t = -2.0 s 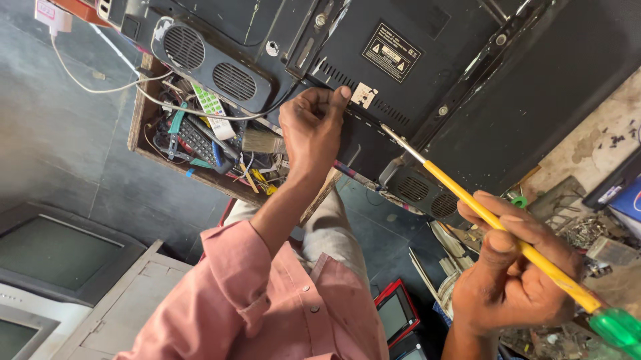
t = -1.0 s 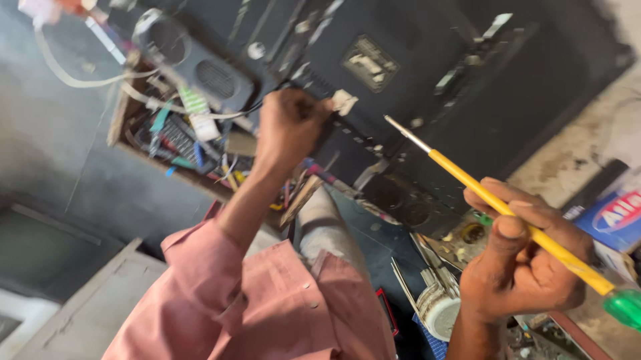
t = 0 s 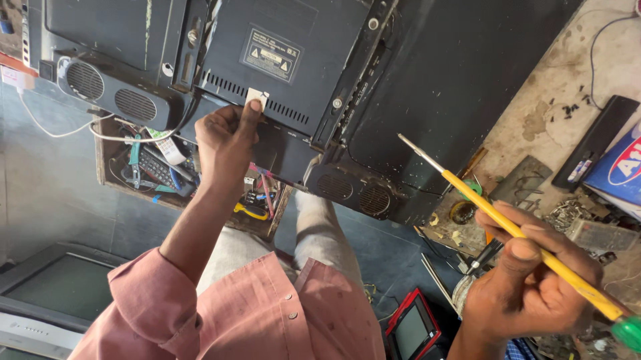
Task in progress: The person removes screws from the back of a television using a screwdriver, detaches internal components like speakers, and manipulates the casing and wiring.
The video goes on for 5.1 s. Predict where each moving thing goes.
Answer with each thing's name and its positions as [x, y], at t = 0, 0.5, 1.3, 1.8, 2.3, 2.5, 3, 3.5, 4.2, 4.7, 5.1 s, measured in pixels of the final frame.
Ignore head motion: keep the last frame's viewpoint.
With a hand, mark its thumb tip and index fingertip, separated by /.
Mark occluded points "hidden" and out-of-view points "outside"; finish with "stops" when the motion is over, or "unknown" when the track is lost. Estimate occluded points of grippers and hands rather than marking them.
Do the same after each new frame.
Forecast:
yellow screwdriver with green handle: [516, 232] [520, 239] [484, 228] [482, 227] [437, 212] [396, 204] [360, 190] [379, 193] [341, 137] outside outside
left hand: [258, 101]/[261, 122] [321, 166]/[314, 153] [341, 134]/[326, 149] [343, 146]/[327, 143] [296, 155]/[302, 150] [283, 151]/[290, 145] [271, 86]/[283, 96] [282, 77]/[291, 89] [216, 96]/[228, 110] [129, 69]/[133, 100] [125, 71]/[129, 102]
right hand: [522, 247]/[531, 236] [515, 235]/[531, 226] [477, 224]/[492, 214] [478, 230]/[498, 218] [431, 217]/[457, 210] [385, 202]/[418, 194] [341, 198]/[376, 188] [366, 198]/[398, 190] [337, 142]/[354, 107] outside outside

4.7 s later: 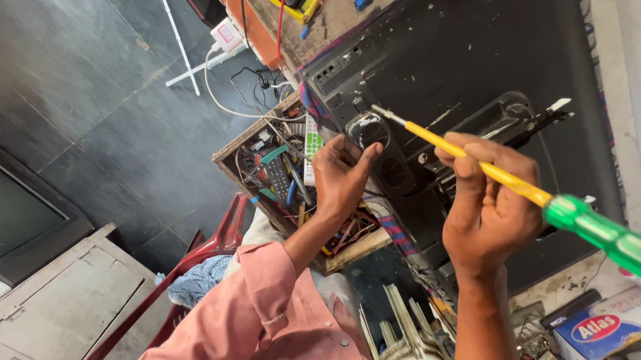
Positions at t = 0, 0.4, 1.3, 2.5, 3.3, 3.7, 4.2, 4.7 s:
yellow screwdriver with green handle: [501, 176] [484, 150] [469, 140] [406, 129] [455, 141] [600, 295] outside [553, 357]
left hand: [377, 144]/[358, 163] [377, 145]/[355, 165] [377, 147]/[356, 165] [337, 121]/[324, 130] [342, 157]/[349, 146] [372, 205]/[378, 194] [425, 240]/[424, 239] [469, 257]/[469, 260]
right hand: [466, 155]/[476, 148] [453, 135]/[464, 133] [410, 113]/[433, 113] [408, 140]/[430, 122] [445, 155]/[460, 144] [582, 269]/[572, 261] [552, 349]/[537, 338] [552, 351]/[542, 348]

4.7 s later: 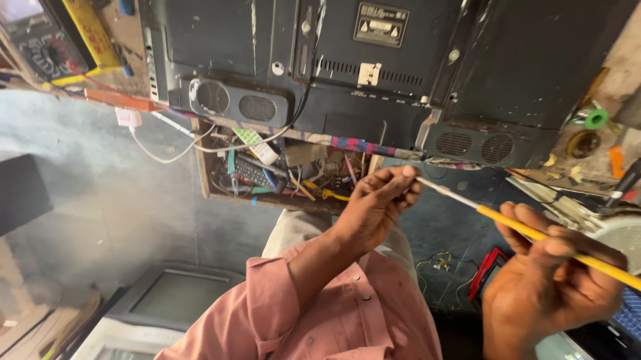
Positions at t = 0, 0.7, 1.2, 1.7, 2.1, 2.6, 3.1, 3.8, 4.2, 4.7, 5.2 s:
yellow screwdriver with green handle: [561, 247] [599, 254] [606, 249] [593, 233] [581, 225] [561, 218] [568, 202] [584, 193] [577, 188] [574, 258] [511, 272]
left hand: [405, 172]/[416, 175] [432, 159]/[444, 172] [441, 166]/[445, 152] [445, 169]/[447, 155] [441, 170]/[444, 156] [437, 168]/[439, 157] [434, 165]/[437, 154] [437, 160]/[437, 150] [428, 166]/[431, 147] [344, 196]/[358, 191] [341, 190]/[354, 194]
right hand: [545, 240]/[546, 240] [574, 229]/[572, 222] [562, 211]/[572, 205] [541, 192]/[554, 186] [512, 171]/[537, 175] [496, 169]/[520, 169] [500, 165]/[518, 162] [514, 153]/[524, 153] [510, 155]/[522, 156] [537, 234]/[549, 238] [461, 241]/[474, 240]

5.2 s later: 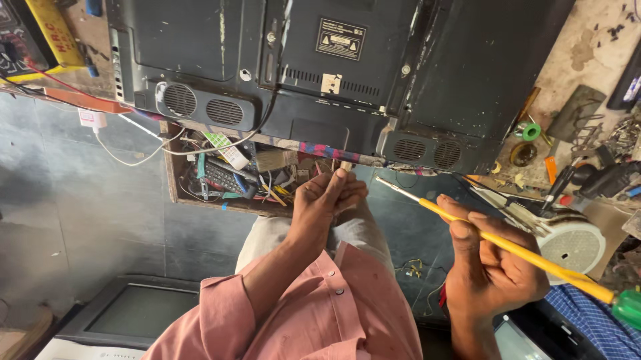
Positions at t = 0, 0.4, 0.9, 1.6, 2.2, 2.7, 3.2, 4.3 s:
yellow screwdriver with green handle: [511, 247] [495, 246] [476, 221] [470, 211] [466, 208] [460, 184] [460, 173] [439, 125]
left hand: [343, 176]/[355, 180] [338, 164]/[352, 175] [348, 162]/[358, 153] [345, 154]/[360, 157] [348, 151]/[368, 148] [354, 121]/[360, 130] [352, 114]/[357, 129] [355, 109]/[356, 123]
right hand: [463, 219]/[476, 217] [451, 219]/[467, 216] [437, 200]/[455, 200] [430, 189]/[448, 190] [419, 187]/[442, 185] [413, 160]/[433, 154] [406, 146]/[421, 141] [361, 124]/[371, 119]

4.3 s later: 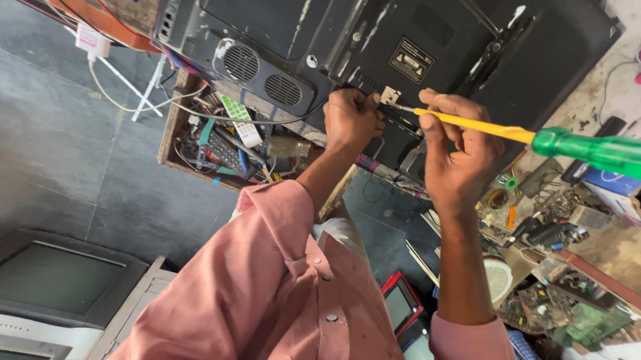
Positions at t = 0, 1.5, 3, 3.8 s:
yellow screwdriver with green handle: [506, 132] [518, 136] [512, 136] [548, 111]
left hand: [379, 94]/[375, 109] [346, 76]/[353, 68] [376, 85]/[348, 79] [372, 101]/[367, 98]
right hand: [422, 114]/[432, 111] [435, 104]/[449, 106] [416, 108]/[436, 99] [448, 98]/[466, 94]

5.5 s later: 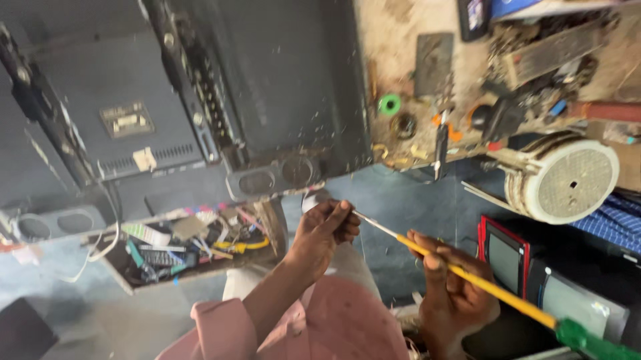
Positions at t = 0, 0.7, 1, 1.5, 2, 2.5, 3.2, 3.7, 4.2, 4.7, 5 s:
yellow screwdriver with green handle: [491, 288] [483, 287] [481, 288] [489, 286] [498, 285] [497, 282] [511, 277] [511, 265] [489, 224] [372, 200] [339, 193]
left hand: [342, 202]/[350, 209] [398, 61]/[400, 46] [401, 34]/[399, 33] [396, 33]/[394, 32] [402, 18]/[399, 11] outside [423, 50]/[419, 46] [421, 38]/[436, 22] [335, 134]/[339, 134] [252, 145]/[266, 157] [228, 143]/[241, 155]
right hand: [434, 253]/[446, 247] [459, 272]/[466, 265] [455, 272]/[457, 263] [466, 268]/[463, 260] [478, 270]/[478, 262] [478, 266]/[477, 258] [485, 256]/[485, 250] [487, 251]/[489, 242] [478, 218]/[481, 211] [353, 199]/[359, 180] [327, 195]/[326, 173]

